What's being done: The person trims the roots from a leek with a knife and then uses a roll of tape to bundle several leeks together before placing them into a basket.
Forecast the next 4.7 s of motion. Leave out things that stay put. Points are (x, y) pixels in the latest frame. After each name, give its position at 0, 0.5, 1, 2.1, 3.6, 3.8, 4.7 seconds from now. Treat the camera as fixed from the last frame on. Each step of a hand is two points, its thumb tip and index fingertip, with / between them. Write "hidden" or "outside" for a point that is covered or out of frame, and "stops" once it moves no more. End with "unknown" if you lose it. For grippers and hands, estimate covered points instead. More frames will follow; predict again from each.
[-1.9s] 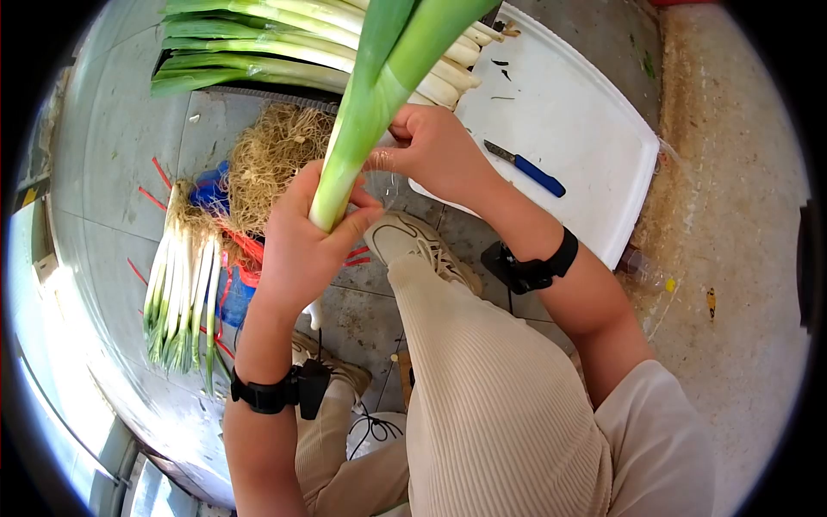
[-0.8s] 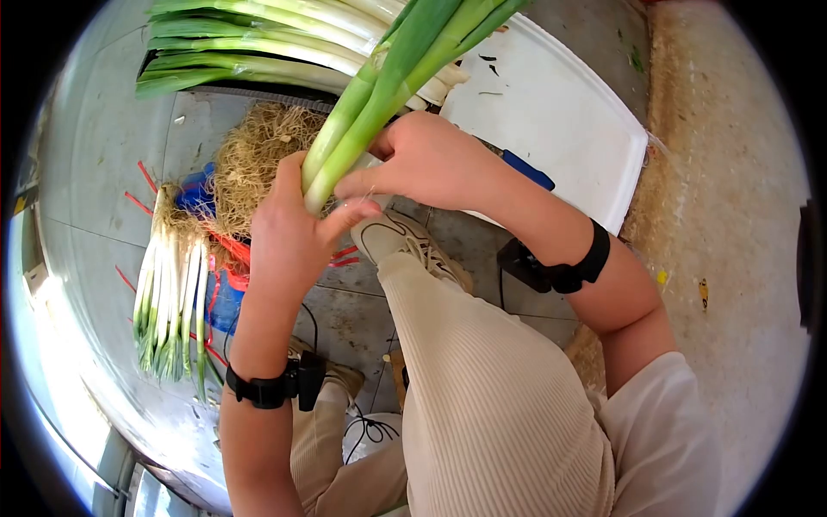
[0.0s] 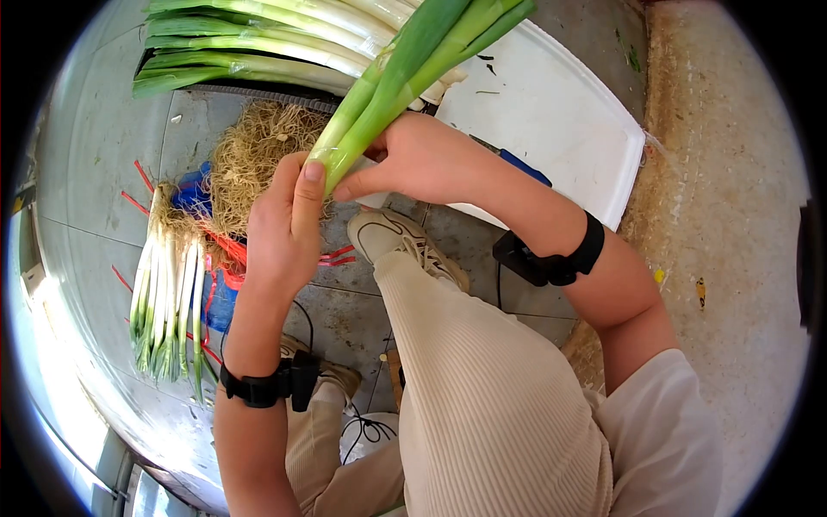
pair of trimmed leeks: (331, 162) (343, 192) (332, 205) (326, 149) (308, 169) (310, 170) (339, 143)
left hand: (314, 159)/(321, 163) (313, 169)/(335, 193) (295, 168)/(353, 188) (316, 169)/(316, 108) (313, 198)/(325, 190) (314, 189)/(329, 197) (306, 228)/(287, 153)
right hand: (344, 194)/(340, 160) (368, 193)/(316, 126) (362, 214)/(316, 180) (341, 153)/(327, 140) (341, 181)/(291, 110) (348, 181)/(297, 122) (368, 149)/(346, 113)

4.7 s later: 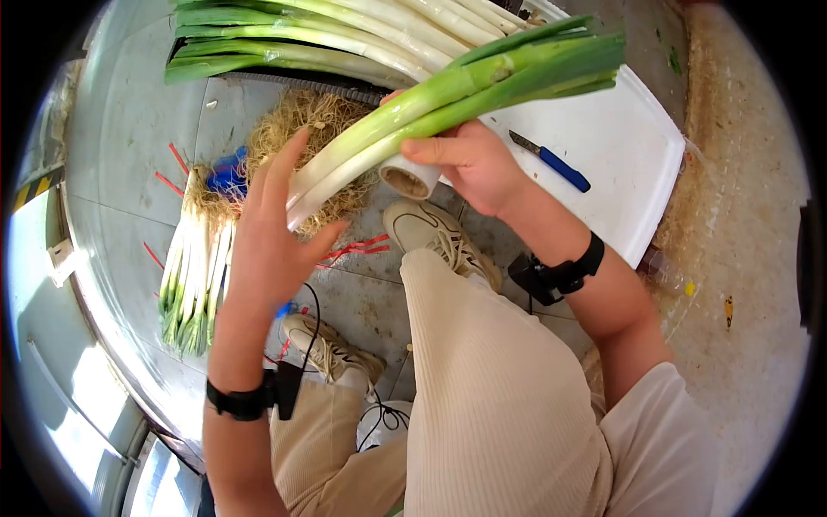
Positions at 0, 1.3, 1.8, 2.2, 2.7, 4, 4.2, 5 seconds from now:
pair of trimmed leeks: (375, 136) (378, 168) (393, 152) (369, 171) (380, 182) (402, 183) (395, 171) (380, 154)
roll of clear tape: (410, 174) (426, 164) (431, 180) (418, 167) (434, 171) (436, 186) (437, 189) (430, 163)
left hand: (339, 218)/(322, 144) (381, 196)/(373, 151) (379, 193)/(376, 119) (360, 206)/(349, 136) (372, 234)/(374, 159) (373, 187)/(391, 177) (387, 194)/(379, 153) (351, 187)/(334, 161)
right hand: (404, 143)/(382, 105) (405, 170)/(385, 139) (404, 159)/(387, 140) (399, 182)/(379, 139) (403, 197)/(360, 134) (422, 200)/(383, 145) (419, 182)/(391, 136) (425, 181)/(404, 138)

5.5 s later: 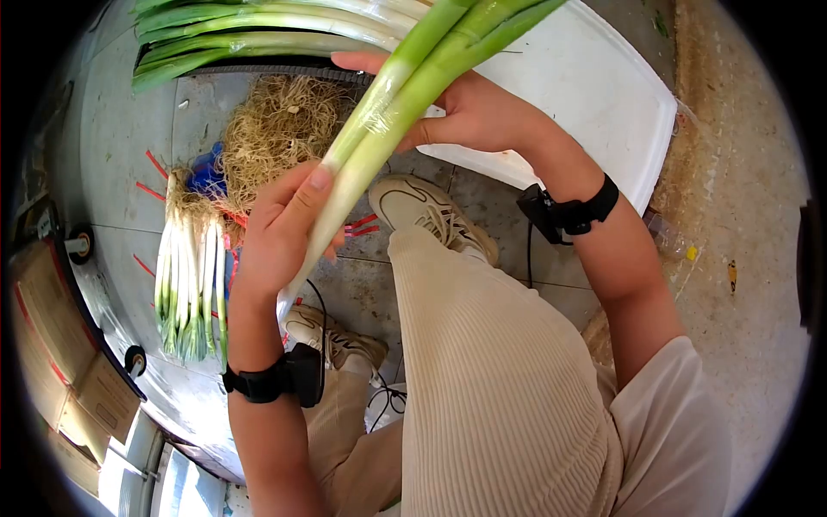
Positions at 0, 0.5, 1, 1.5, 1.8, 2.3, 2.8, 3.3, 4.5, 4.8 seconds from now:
pair of trimmed leeks: (362, 149) (356, 140) (335, 142) (332, 150) (335, 136) (321, 123) (358, 141) (341, 129) (326, 147) (312, 144)
roll of clear tape: (430, 116) (410, 146) (394, 134) (394, 144) (401, 143) (388, 120) (422, 107) (394, 139) (385, 139) (371, 145)
left hand: (325, 166)/(348, 177) (360, 175)/(334, 125) (332, 176)/(307, 146) (323, 188)/(340, 176) (355, 189)/(303, 117) (316, 174)/(281, 125) (335, 193)/(338, 156) (336, 178)/(313, 111) (347, 188)/(325, 127) (321, 166)/(301, 130)
right hand: (388, 146)/(341, 71) (391, 142)/(358, 98) (380, 154)/(346, 97) (370, 146)/(325, 102) (385, 108)/(354, 81) (382, 132)/(344, 85) (382, 142)/(346, 68) (362, 115)/(353, 110) (357, 145)/(334, 114) (346, 148)/(325, 123)

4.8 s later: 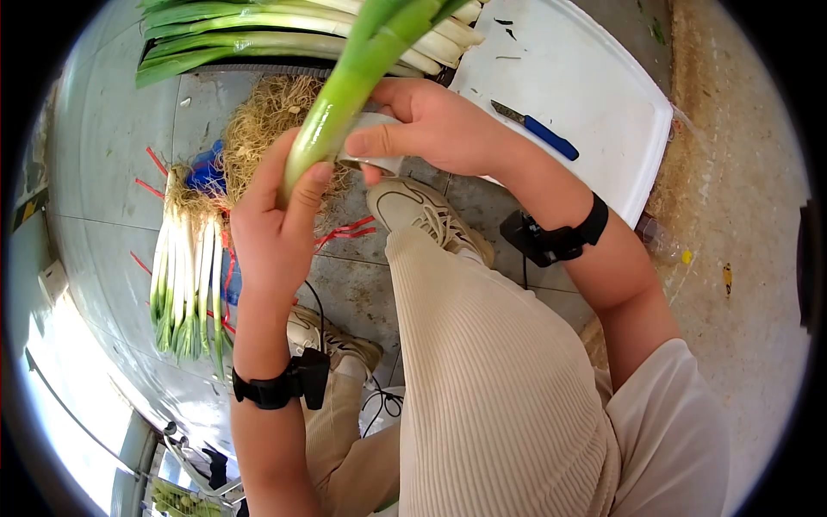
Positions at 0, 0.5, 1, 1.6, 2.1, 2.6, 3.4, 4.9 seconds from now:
pair of trimmed leeks: (317, 142) (324, 152) (309, 125) (303, 136) (298, 112) (293, 110) (233, 122) (295, 141)
roll of clear tape: (375, 145) (367, 139) (360, 133) (364, 144) (360, 114) (355, 130) (356, 142) (376, 142)
left hand: (324, 164)/(305, 129) (296, 165)/(325, 154) (307, 129)/(311, 106) (304, 159)/(293, 117) (301, 117)/(323, 121) (326, 98)/(314, 120) (270, 114)/(239, 141) (178, 216)/(230, 172)
right hand: (351, 147)/(329, 122) (352, 153)/(312, 106) (326, 132)/(312, 110) (344, 151)/(316, 123) (322, 121)/(314, 108) (325, 143)/(296, 97) (345, 135)/(336, 68) (341, 71)/(336, 100)

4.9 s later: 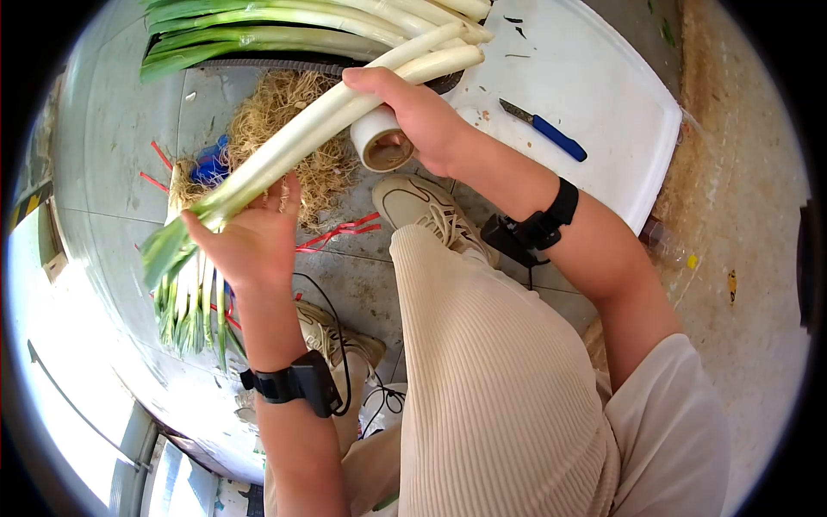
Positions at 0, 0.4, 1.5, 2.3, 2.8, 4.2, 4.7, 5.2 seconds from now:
pair of trimmed leeks: (300, 137) (328, 148) (293, 161) (297, 140) (301, 137) (239, 140) (235, 144) (243, 148)
roll of clear tape: (381, 140) (397, 146) (360, 166) (353, 160) (359, 155) (317, 114) (317, 131) (323, 144)
left hand: (182, 211)/(234, 167) (294, 185)/(295, 217) (342, 188)/(317, 162) (329, 155)/(320, 153) (334, 155)/(325, 156) (287, 124)/(283, 121) (280, 136)/(281, 127) (291, 133)/(294, 119)
right hand: (346, 68)/(341, 97) (348, 95)/(351, 108) (385, 177)/(342, 123) (365, 165)/(359, 151) (378, 143)/(385, 145) (385, 128)/(386, 117) (392, 168)/(379, 140) (352, 171)/(339, 129)

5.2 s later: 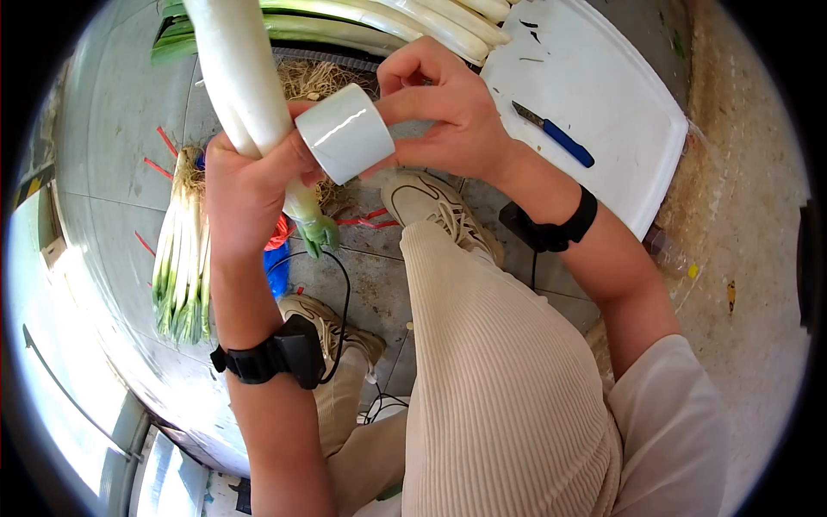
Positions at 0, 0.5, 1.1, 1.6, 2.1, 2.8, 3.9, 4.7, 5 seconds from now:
pair of trimmed leeks: (261, 132) (313, 113) (360, 90) (363, 87) (378, 92) (352, 102) (405, 146) (363, 111) (359, 106)
roll of clear tape: (345, 133) (402, 79) (437, 72) (422, 69) (433, 102) (414, 101) hidden (434, 101) (437, 91)
left hand: (312, 120)/(316, 106) (328, 87)/(340, 84) (370, 86)/(377, 80) (334, 80)/(381, 88) (349, 80)/(387, 102) (322, 73)/(369, 118) (357, 75)/(422, 122) (390, 125)/(367, 71) (370, 124)/(366, 73)
right hand: (372, 162)/(362, 119) (404, 119)/(418, 89) (386, 75)/(447, 81) (377, 75)/(441, 88) (388, 84)/(449, 97) (368, 118)/(417, 87) (420, 145)/(381, 92) (390, 98)/(383, 69) (418, 111)/(404, 67)

